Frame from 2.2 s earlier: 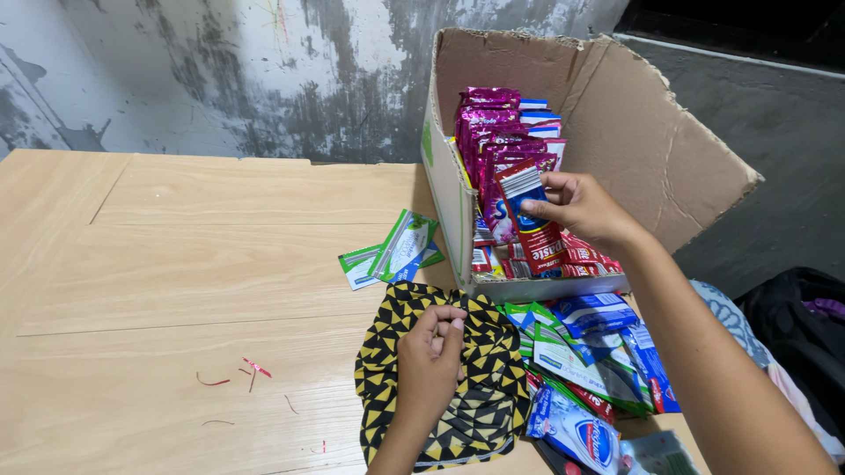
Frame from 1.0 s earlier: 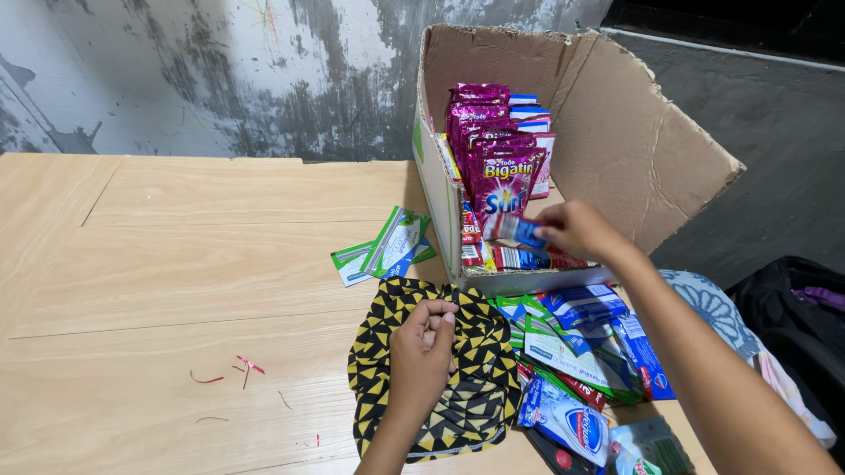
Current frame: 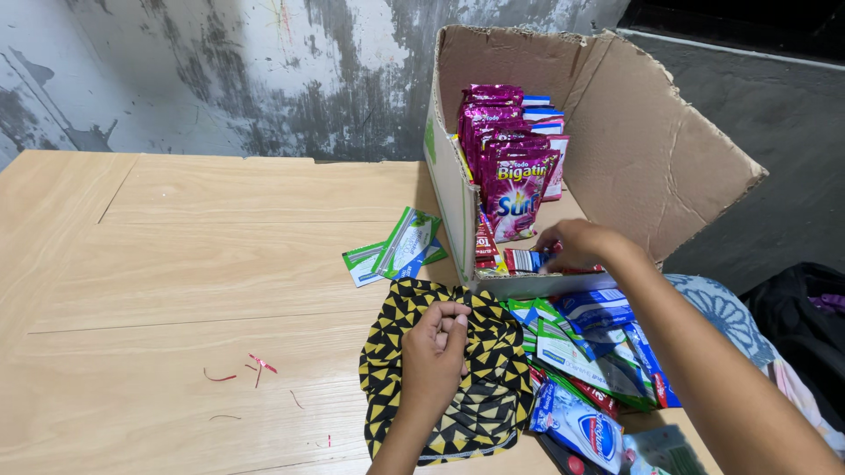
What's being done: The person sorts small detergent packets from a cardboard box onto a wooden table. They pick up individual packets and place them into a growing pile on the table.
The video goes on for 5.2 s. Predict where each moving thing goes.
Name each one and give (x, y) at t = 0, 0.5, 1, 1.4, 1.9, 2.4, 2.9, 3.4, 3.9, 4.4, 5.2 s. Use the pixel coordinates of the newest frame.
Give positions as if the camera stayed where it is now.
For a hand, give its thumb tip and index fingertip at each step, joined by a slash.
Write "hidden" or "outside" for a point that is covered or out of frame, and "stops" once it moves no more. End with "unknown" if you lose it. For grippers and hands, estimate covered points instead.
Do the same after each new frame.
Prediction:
red and blue toothpaste sachet: (544, 261) (556, 225) (551, 245) (538, 210) (537, 197) (547, 202) (487, 224) hidden hidden hidden hidden
red toothpaste sachet with yellow label: hidden hidden hidden hidden hidden hidden hidden (547, 254) (573, 225) (567, 227) (541, 289)
left hand: (464, 317)/(470, 315) (463, 315)/(468, 316) (466, 315)/(470, 313) (466, 314)/(471, 315) (465, 314)/(469, 313) (466, 315)/(470, 313) (466, 313)/(472, 311) (467, 315)/(471, 313) (468, 316)/(472, 315) (469, 315)/(473, 315) (480, 329)/(488, 326)
right hand: (541, 266)/(536, 242) (556, 220)/(546, 210) (551, 241)/(536, 230) (569, 224)/(561, 219) (564, 217)/(556, 214) (569, 222)/(566, 232) (510, 217)/(484, 207) (550, 265)/(552, 244) (566, 217)/(561, 206) (562, 215)/(558, 205) (501, 323)/(495, 322)

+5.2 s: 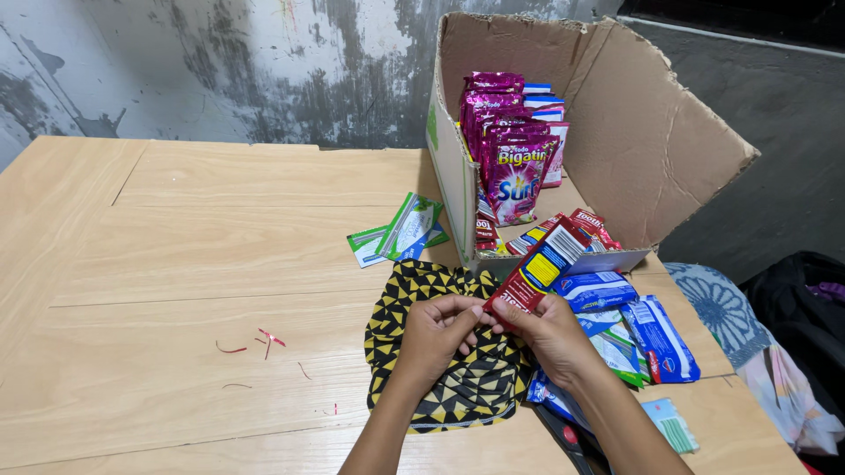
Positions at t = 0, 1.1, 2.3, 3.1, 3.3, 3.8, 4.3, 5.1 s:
red toothpaste sachet with yellow label: (539, 270) (529, 264) (517, 285) (505, 320) (500, 313) (475, 332) (480, 337) (478, 344)
left hand: (479, 309)/(487, 306) (478, 312)/(475, 323) (485, 318)/(468, 317) (491, 311)/(485, 309) (489, 308)/(481, 308) (498, 324)/(492, 314) (504, 329)/(493, 323) (507, 344)/(496, 335)
right hand: (500, 304)/(494, 304) (486, 311)/(481, 310) (490, 305)/(484, 306) (511, 309)/(523, 363) (525, 292)/(525, 334) (524, 314)/(511, 320) (520, 315)/(512, 327) (519, 336)/(515, 338)

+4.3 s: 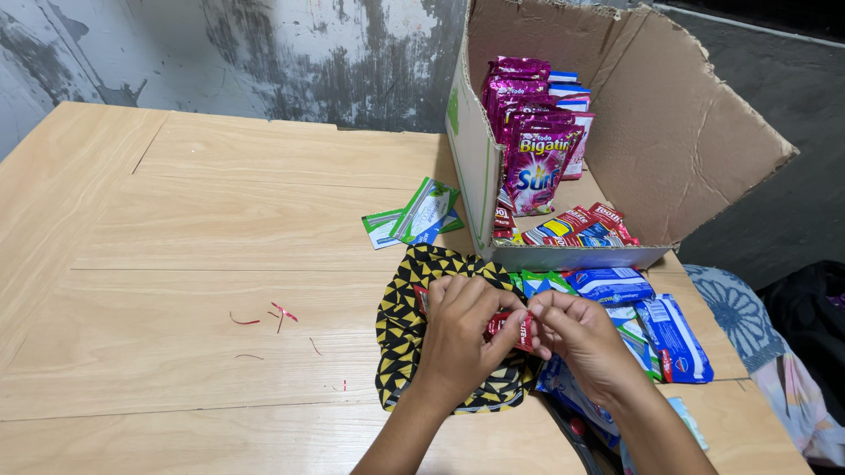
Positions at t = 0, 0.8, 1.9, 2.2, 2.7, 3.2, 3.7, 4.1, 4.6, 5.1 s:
red toothpaste sachet with yellow label: (496, 323) (494, 330) (497, 325) (494, 327) (479, 303) (561, 219) (499, 211) hidden hidden hidden
left hand: (524, 316)/(513, 309) (525, 331)/(514, 322) (521, 329)/(513, 320) (520, 330)/(512, 322) (472, 275)/(469, 274) (451, 270)/(455, 269) stops
right hand: (537, 305)/(528, 316) (535, 325)/(530, 327) (537, 325)/(534, 326) (531, 330)/(534, 336) (529, 334)/(513, 313) (581, 227)/(574, 224) (498, 240)/(491, 198) (491, 196)/(484, 180) (499, 202)/(494, 186) (544, 200)/(556, 199)

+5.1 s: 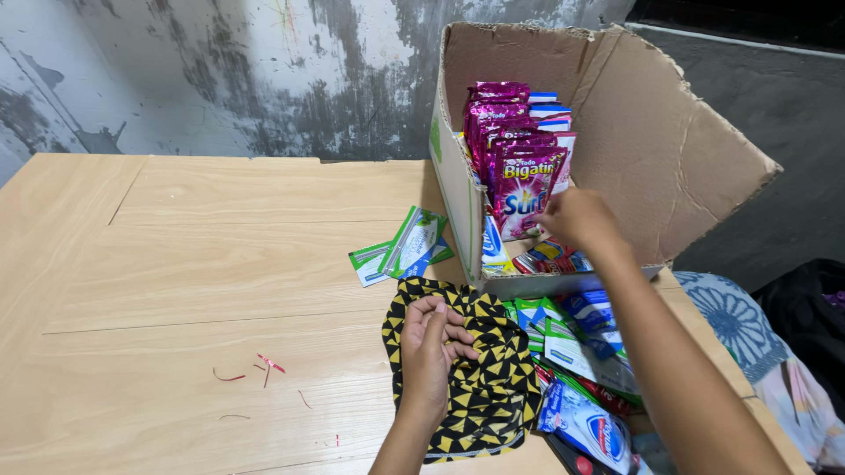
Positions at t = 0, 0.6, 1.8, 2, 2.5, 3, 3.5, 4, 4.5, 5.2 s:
red toothpaste sachet with yellow label: hidden (566, 248) (445, 405) (426, 418) (400, 430) (404, 452) (402, 426) (414, 431) (402, 409) (401, 406)
left hand: (440, 304)/(447, 304) (441, 307)/(447, 307) (460, 363)/(459, 365) (445, 380)/(446, 380) (445, 404)/(438, 395) (448, 405)/(444, 411) (440, 385)/(435, 386) (442, 382)/(442, 385) (433, 371)/(430, 368) (425, 360)/(418, 371)
right hand: (538, 223)/(550, 220) (593, 241)/(598, 221) (478, 366)/(475, 346) (464, 372)/(457, 368) (460, 396)/(457, 392) (458, 405)/(463, 400) (466, 376)/(458, 366) (460, 378)/(463, 382) (458, 376)/(453, 374) (454, 380)/(448, 377)

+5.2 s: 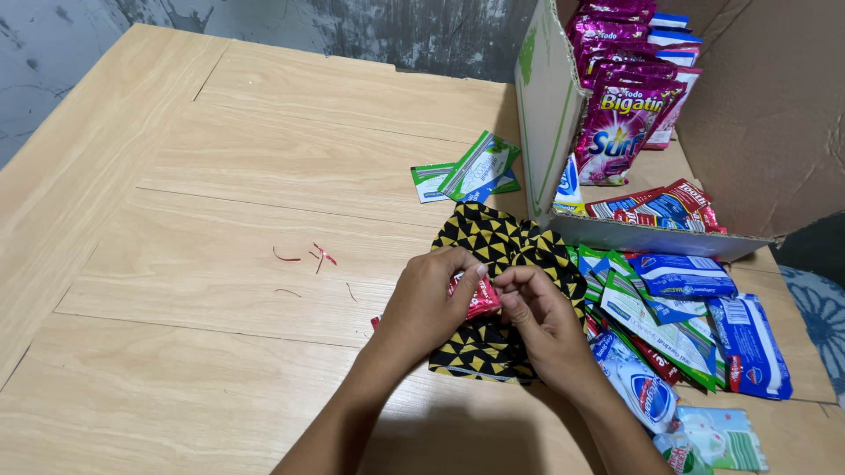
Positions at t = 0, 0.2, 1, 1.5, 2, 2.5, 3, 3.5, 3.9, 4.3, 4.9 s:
red toothpaste sachet with yellow label: (452, 303) (447, 304) (373, 269) (461, 275) (580, 129) hidden hidden hidden hidden hidden hidden
red and blue toothpaste sachet: (667, 206) (667, 206) (667, 206) (667, 206) (667, 206) (667, 206) (651, 191) (686, 166) (670, 189) (555, 285) (505, 300)
left hand: (481, 268)/(472, 279) (484, 269)/(474, 278) (344, 200)/(359, 219) (416, 203)/(435, 223) (523, 238)/(527, 249) (522, 236)/(525, 248) (522, 237)/(525, 249) (522, 242)/(527, 252) (525, 240)/(527, 252) (541, 243)/(549, 229) (543, 275)/(540, 270)
right hand: (503, 297)/(497, 294) (501, 298)/(497, 300) (430, 288)/(428, 280) (492, 279)/(484, 280) (599, 127)/(591, 133) (645, 175)/(679, 158) (645, 198)/(681, 172) (705, 147)/(733, 117) (688, 161)/(704, 129) (575, 254)/(576, 225) (562, 282)/(551, 281)

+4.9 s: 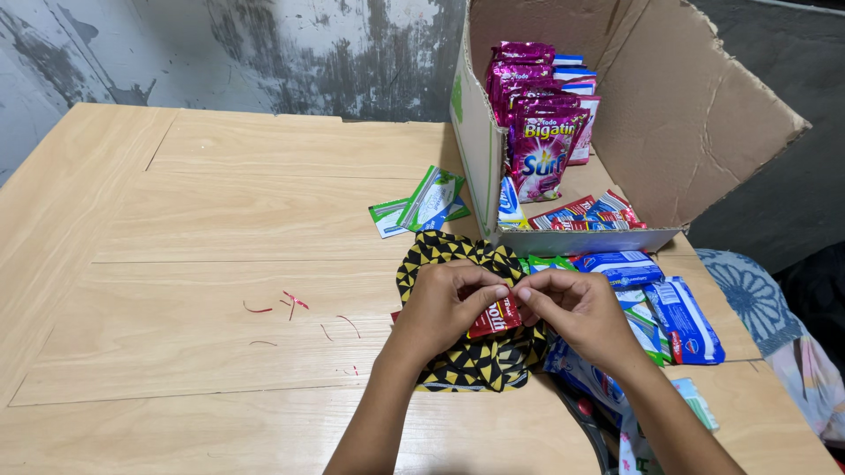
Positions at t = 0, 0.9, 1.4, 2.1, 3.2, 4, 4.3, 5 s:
red and blue toothpaste sachet: (473, 318) (470, 317) (452, 319) (292, 348) (278, 330) (276, 337) (281, 331) (255, 337)
left hand: (505, 290)/(502, 285) (513, 307)/(508, 299) (492, 298)/(488, 293) (347, 326)/(341, 320) (335, 309)/(330, 305) (334, 310)/(332, 309) (341, 317)/(333, 308) (324, 300)/(320, 301)
right hand: (524, 294)/(514, 294) (522, 301)/(518, 306) (508, 301)/(499, 305) (366, 320)/(364, 322) (369, 300)/(367, 310) (361, 309)/(359, 315) (365, 302)/(363, 312) (363, 299)/(356, 304)

